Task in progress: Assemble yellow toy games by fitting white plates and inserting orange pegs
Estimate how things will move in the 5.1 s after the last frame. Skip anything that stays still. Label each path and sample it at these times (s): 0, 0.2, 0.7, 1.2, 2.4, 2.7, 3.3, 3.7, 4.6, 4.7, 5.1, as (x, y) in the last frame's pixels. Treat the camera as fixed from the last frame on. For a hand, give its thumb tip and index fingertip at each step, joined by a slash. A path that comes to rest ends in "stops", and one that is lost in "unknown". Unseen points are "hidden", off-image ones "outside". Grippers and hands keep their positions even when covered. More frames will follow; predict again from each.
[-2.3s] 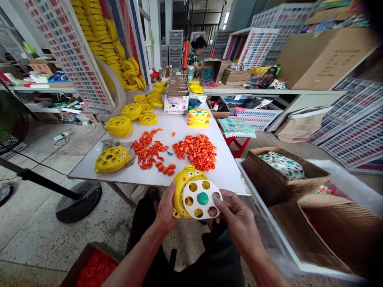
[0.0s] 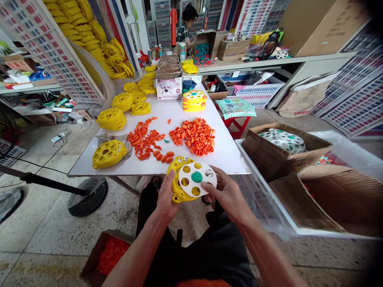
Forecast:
white holed plate with green center: (197, 178) (196, 180) (198, 185) (201, 186) (195, 181) (196, 180) (195, 179) (194, 180) (221, 171) (220, 176) (204, 204)
left hand: (174, 170)/(178, 166) (174, 170)/(179, 167) (174, 172)/(180, 171) (175, 174)/(182, 173) (184, 174)/(181, 168) (185, 173)/(182, 167) (183, 172)/(178, 165) (182, 173)/(179, 166) (164, 170)/(172, 167) (164, 169)/(173, 167) (185, 182)/(187, 176)
right hand: (203, 182)/(203, 168) (200, 185)/(203, 168) (201, 190)/(200, 171) (205, 189)/(202, 173) (191, 191)/(201, 170) (193, 190)/(199, 170) (191, 188)/(201, 167) (191, 190)/(200, 168) (228, 176)/(228, 158) (228, 180)/(225, 160) (198, 192)/(194, 184)

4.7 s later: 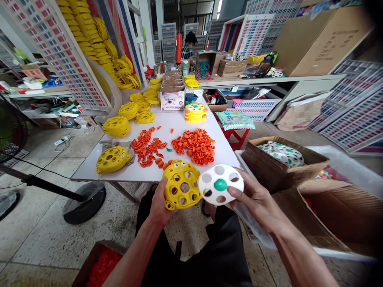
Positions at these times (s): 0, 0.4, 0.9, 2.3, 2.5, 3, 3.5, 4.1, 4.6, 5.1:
yellow toy body with cartoon face: (182, 186) (184, 186) (176, 179) (179, 179) (178, 177) (184, 180) (184, 180) (186, 184) (189, 188) (188, 194)
white holed plate with green center: (221, 185) (205, 211) (196, 190) (195, 191) (194, 190) (187, 189) (181, 190) (178, 192) (182, 197) (180, 204)
left hand: (167, 176)/(175, 174) (187, 189)/(188, 183) (183, 186)/(181, 177) (188, 182)/(183, 176) (187, 182)/(182, 175) (176, 181)/(177, 174) (167, 181)/(169, 172) (185, 190)/(165, 165) (179, 186)/(170, 164) (173, 181)/(168, 166)
right hand: (228, 189)/(225, 170) (200, 199)/(195, 191) (207, 190)/(208, 181) (195, 202)/(202, 177) (194, 200)/(201, 175) (190, 200)/(208, 173) (206, 196)/(201, 174) (193, 207)/(199, 187) (196, 213)/(200, 193) (198, 219)/(204, 197)

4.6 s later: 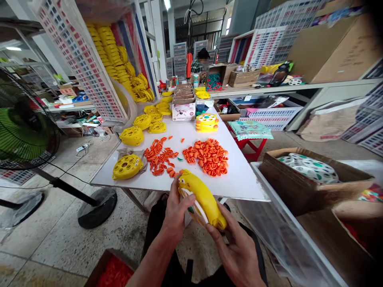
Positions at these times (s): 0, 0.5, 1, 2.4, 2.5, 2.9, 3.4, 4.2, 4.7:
yellow toy body with cartoon face: (200, 199) (200, 205) (196, 203) (188, 195) (188, 195) (188, 195) (188, 195) (188, 196) (185, 198)
white holed plate with green center: (193, 208) (192, 215) (188, 211) (182, 203) (182, 203) (183, 208) (187, 210) (184, 205) (185, 215)
left hand: (191, 196)/(181, 174) (185, 191)/(180, 176) (184, 206)/(179, 174) (195, 209)/(173, 176) unknown
right hand: (209, 226)/(212, 205) (211, 232)/(217, 210) (210, 232)/(212, 212) (194, 217)/(199, 194) (194, 217)/(198, 195) (195, 212)/(199, 195) (197, 203)/(198, 195) (193, 208)/(196, 200) (193, 205)/(193, 197)

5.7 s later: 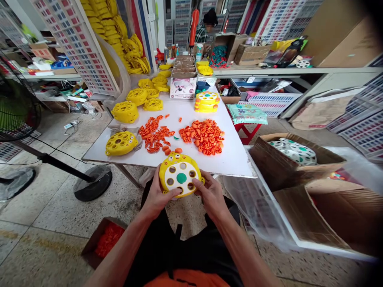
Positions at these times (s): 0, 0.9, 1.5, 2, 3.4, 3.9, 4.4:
yellow toy body with cartoon face: (180, 173) (177, 168) (176, 168) (168, 170) (104, 191) stops
white holed plate with green center: (181, 178) (184, 173) (179, 178) (166, 182) (108, 196) (108, 194) (107, 192)
yellow toy body with holes: (121, 143) (121, 143) (121, 143) (121, 143) (113, 141) (115, 106) (117, 111)
grey-beige cloth: (132, 134) (132, 134) (132, 134) (132, 134) (132, 134) (132, 134) (119, 145)
left hand: (181, 189)/(167, 163) (183, 189)/(175, 169) (169, 186)/(165, 168) (159, 184)/(162, 169) (99, 192)/(101, 189) unknown
right hand: (194, 179)/(192, 171) (194, 178)/(191, 169) (191, 179)/(192, 163) (181, 186)/(186, 166) (120, 152)/(120, 137) (119, 114)/(122, 104) (116, 148)/(114, 144)

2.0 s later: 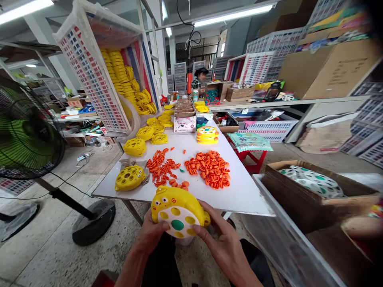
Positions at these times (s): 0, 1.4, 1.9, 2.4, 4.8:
yellow toy body with cartoon face: (178, 209) (112, 232) (112, 230) (111, 228) (126, 227)
white holed plate with green center: (178, 223) (116, 239) (115, 235) (114, 232) (135, 232)
yellow toy body with holes: (130, 177) (125, 175) (130, 142) (131, 147) (131, 147)
grey-beige cloth: (141, 166) (141, 166) (141, 166) (128, 177) (141, 199)
left hand: (171, 225)/(172, 207) (107, 233)/(109, 229) unknown
right hand: (194, 229)/(197, 204) (131, 186)/(132, 171) (133, 150)/(135, 141) (127, 182)/(126, 177) (143, 205)/(140, 195)

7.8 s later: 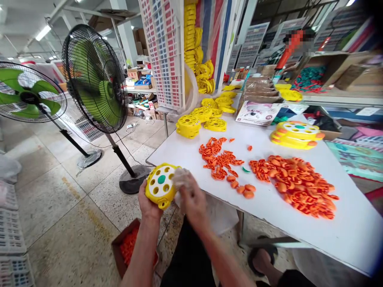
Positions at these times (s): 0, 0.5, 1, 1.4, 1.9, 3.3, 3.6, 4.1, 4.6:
yellow toy body with cartoon face: (162, 186) (166, 186) (155, 179) (168, 191) (222, 213) hidden hidden (274, 255) (288, 268)
white holed plate with green center: (162, 181) (167, 179) (161, 181) (174, 196) (226, 220) hidden hidden (281, 269) (296, 283)
grey-beige cloth: (182, 182) (184, 180) (185, 154) (183, 157) stops
small orange plastic piece: (250, 147) (250, 147) (250, 147) (250, 147) (250, 147) (251, 139) (274, 138) (318, 203) (294, 241)
left hand: (147, 180)/(154, 172) (154, 177)/(161, 170) (136, 170)/(146, 169) (153, 178)/(157, 184) (207, 187)/(215, 191) unknown
right hand: (183, 186)/(182, 175) (184, 186)/(182, 173) (184, 153)/(183, 141) (191, 182)/(185, 173) (249, 221)/(237, 210) (247, 140)/(248, 139) (275, 143)/(266, 141) (326, 207)/(309, 203) (308, 253)/(290, 238)

